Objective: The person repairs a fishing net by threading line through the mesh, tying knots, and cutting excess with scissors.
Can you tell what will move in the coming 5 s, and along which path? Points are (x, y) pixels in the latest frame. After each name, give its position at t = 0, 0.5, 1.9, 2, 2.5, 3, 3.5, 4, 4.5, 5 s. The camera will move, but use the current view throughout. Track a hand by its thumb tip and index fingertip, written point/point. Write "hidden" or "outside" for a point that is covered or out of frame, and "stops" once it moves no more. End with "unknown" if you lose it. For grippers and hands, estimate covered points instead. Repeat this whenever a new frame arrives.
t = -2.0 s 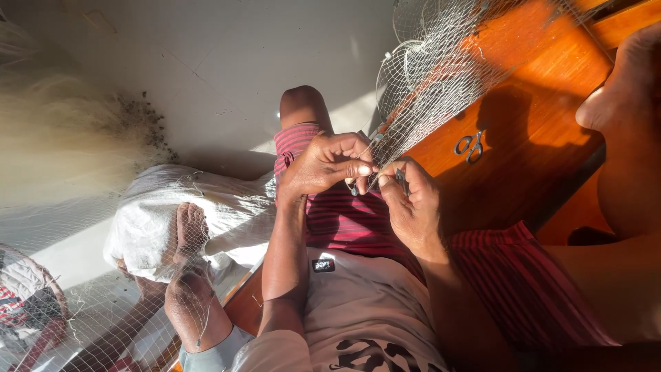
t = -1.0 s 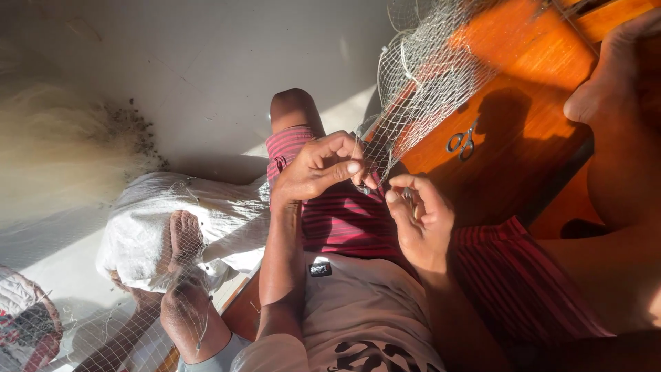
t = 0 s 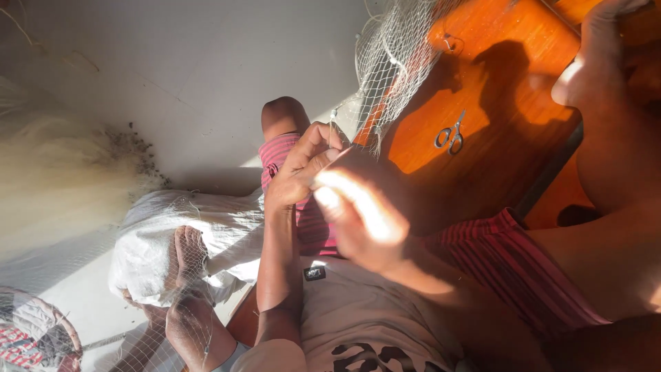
white mesh fishing net: (393, 62) (385, 62) (365, 48) (360, 48) (360, 52) (370, 51) (361, 48) (359, 47) (370, 51) (375, 56)
small grey netting needle: (333, 165) (411, 156) (378, 185) (376, 186) (385, 176) (340, 132) (367, 181) (360, 180) (369, 175) (356, 184)
left hand: (335, 153)/(343, 147) (343, 150)/(346, 145) (330, 124)/(328, 132) (323, 122)/(323, 132) (325, 122)/(321, 135) (325, 128)/(321, 140) (313, 121)/(311, 134) (312, 118)/(309, 132) (316, 127)/(310, 138) (321, 132)/(314, 143)
right hand: (318, 193)/(318, 178) (401, 159)/(395, 143) (371, 196)/(383, 168) (375, 197)/(383, 171) (396, 183)/(380, 187) (398, 185)/(393, 188) (370, 183)/(363, 175) (362, 187)/(350, 185) (372, 164)/(371, 189) (360, 192)/(354, 183)

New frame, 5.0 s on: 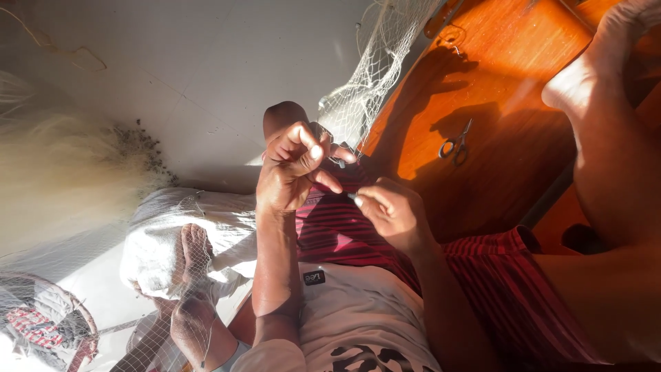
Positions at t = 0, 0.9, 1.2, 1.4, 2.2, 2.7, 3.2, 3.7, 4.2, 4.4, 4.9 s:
white mesh fishing net: (376, 70) (374, 72) (375, 68) (380, 69) (390, 63) (385, 63) (389, 62) (385, 62) (395, 83) stops
small grey netting needle: (354, 197) (354, 142) (341, 149) (343, 155) (353, 161) (357, 159) (353, 164) (358, 186) (366, 219) (361, 205) (352, 180)
left hand: (320, 144)/(313, 156) (323, 152)/(322, 158) (327, 159)/(327, 163) (325, 157)/(325, 161) (330, 161)/(329, 165) (329, 161)/(327, 165) (336, 162)/(334, 166) (337, 160)/(335, 162) (333, 158)/(330, 162) (334, 165)/(324, 162) (332, 174)/(326, 154)
right hand: (358, 205)/(352, 196) (359, 134)/(351, 136) (354, 139)/(346, 145) (355, 143)/(349, 148) (360, 144)/(358, 155) (363, 145)/(364, 154) (357, 154)/(358, 160) (316, 187)/(310, 182) (370, 227)/(361, 210) (410, 199)/(401, 179) (366, 175)/(355, 172)

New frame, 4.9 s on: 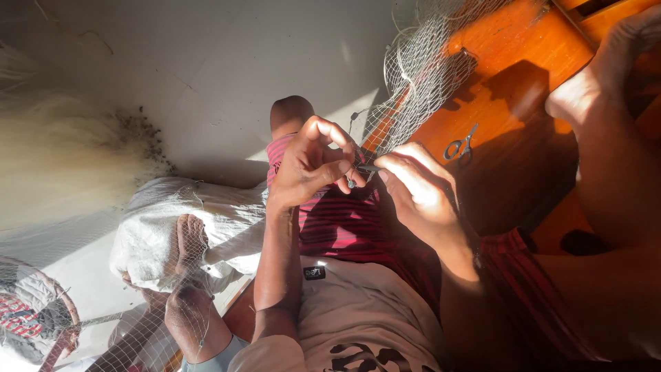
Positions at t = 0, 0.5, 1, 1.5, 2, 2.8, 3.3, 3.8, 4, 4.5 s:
white mesh fishing net: (421, 77) (417, 77) (417, 72) (419, 74) (425, 81) (417, 81) (424, 83) (426, 83) (430, 81) (394, 60)
small grey netting needle: (368, 168) (366, 169) (385, 176) (400, 181) (427, 198) (472, 162) (472, 138) (485, 156) (491, 164) (464, 179)
left hand: (346, 163)/(342, 142) (345, 160)/(342, 143) (357, 166)/(362, 154) (350, 144)/(351, 132) (373, 159)/(367, 134) (369, 159)/(366, 132) (371, 163)/(367, 137) (368, 164)/(366, 139) (368, 157)/(365, 134) (358, 148)/(347, 122)
right hand: (382, 165)/(372, 161) (377, 166)/(373, 167) (347, 178)/(342, 169) (390, 185)/(394, 172) (406, 206)/(397, 209) (460, 176)/(447, 168) (468, 149)/(460, 140) (479, 170)/(473, 164) (480, 179)/(475, 178) (454, 190)/(458, 193)

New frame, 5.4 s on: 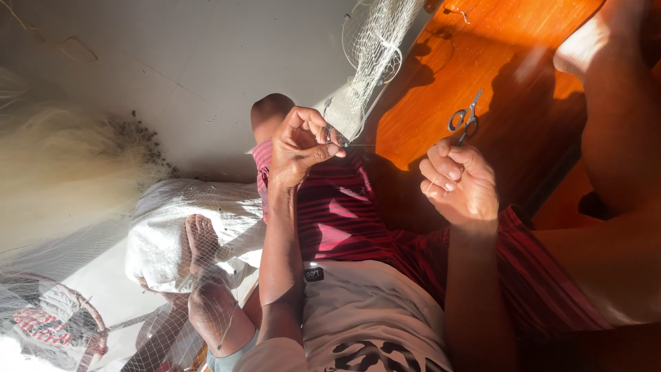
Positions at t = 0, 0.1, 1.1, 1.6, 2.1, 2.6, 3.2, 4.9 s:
white mesh fishing net: (376, 57) (373, 57) (383, 51) (380, 56) (363, 49) (356, 44) (358, 47) (362, 49)
small grey netting needle: (461, 139) (460, 139) (395, 218) (385, 224) (387, 216) (346, 113) (339, 122) (297, 195)
left hand: (338, 146)/(323, 123) (339, 148)/(323, 123) (344, 144)/(333, 108) (342, 136)/(325, 102) (332, 129)/(315, 102) (329, 133)/(304, 96) (322, 138)/(309, 100) (319, 148)/(306, 115)
right hand: (454, 151)/(449, 153) (454, 150)/(451, 151) (382, 228)/(394, 238) (374, 233)/(386, 242) (375, 218)/(380, 219) (366, 108)/(348, 116) (356, 110)/(345, 125) (296, 207)/(296, 219)

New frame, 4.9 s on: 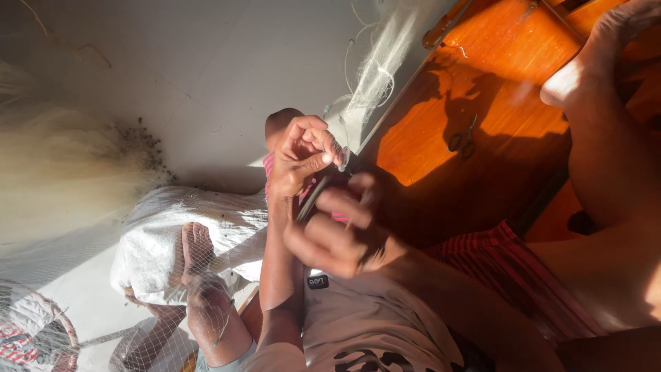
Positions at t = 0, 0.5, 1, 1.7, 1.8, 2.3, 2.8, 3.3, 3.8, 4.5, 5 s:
white mesh fishing net: (380, 67) (382, 65) (396, 64) (395, 62) (398, 64) (391, 59) (392, 70) (400, 66) (397, 66) (399, 66) (395, 69)
small grey netting needle: (313, 198) (343, 174) (368, 154) (357, 160) (341, 165) (352, 203) (363, 238) (348, 241) (340, 243) (359, 190) (373, 151)
left hand: (333, 156)/(323, 124) (342, 164)/(330, 123) (344, 149)/(335, 111) (343, 150)/(336, 113) (344, 153)/(338, 116) (337, 146)/(333, 112) (347, 148)/(336, 112) (355, 157)/(344, 114) (351, 150)/(339, 110) (348, 159)/(335, 110) (342, 170)/(331, 116)
right hand: (312, 210)/(310, 221) (268, 272)/(259, 268) (378, 161)/(370, 151) (360, 164)/(361, 151) (346, 166)/(337, 155) (386, 189)/(387, 179) (364, 231)/(354, 232) (349, 234)/(343, 239) (343, 234)/(338, 241) (404, 156)/(399, 152) (357, 154)/(358, 159)

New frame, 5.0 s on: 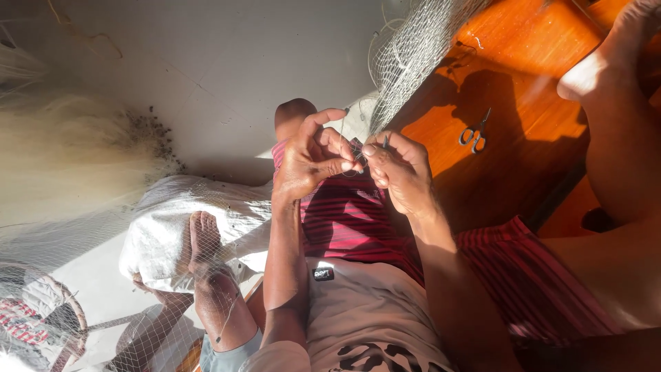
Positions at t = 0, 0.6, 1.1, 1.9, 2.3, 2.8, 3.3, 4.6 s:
white mesh fishing net: (408, 62) (400, 66) (406, 71) (403, 63) (396, 59) (383, 60) (394, 65) (390, 69)
small grey netting needle: (383, 146) (435, 175) (470, 190) (383, 157) (412, 193) (444, 198) (439, 205) (353, 160)
left hand: (351, 164)/(341, 109) (344, 162)/(339, 114) (344, 167)/(343, 120) (345, 167)/(340, 121) (338, 154)/(333, 117) (338, 151)/(324, 114) (333, 164)/(332, 124) (328, 144)/(325, 116)
right hand: (367, 148)/(368, 154) (407, 176)/(405, 171) (442, 193)/(440, 192) (349, 156)/(349, 152) (391, 192)/(386, 191) (419, 200)/(415, 197) (414, 209)/(409, 204) (363, 162)/(352, 155)

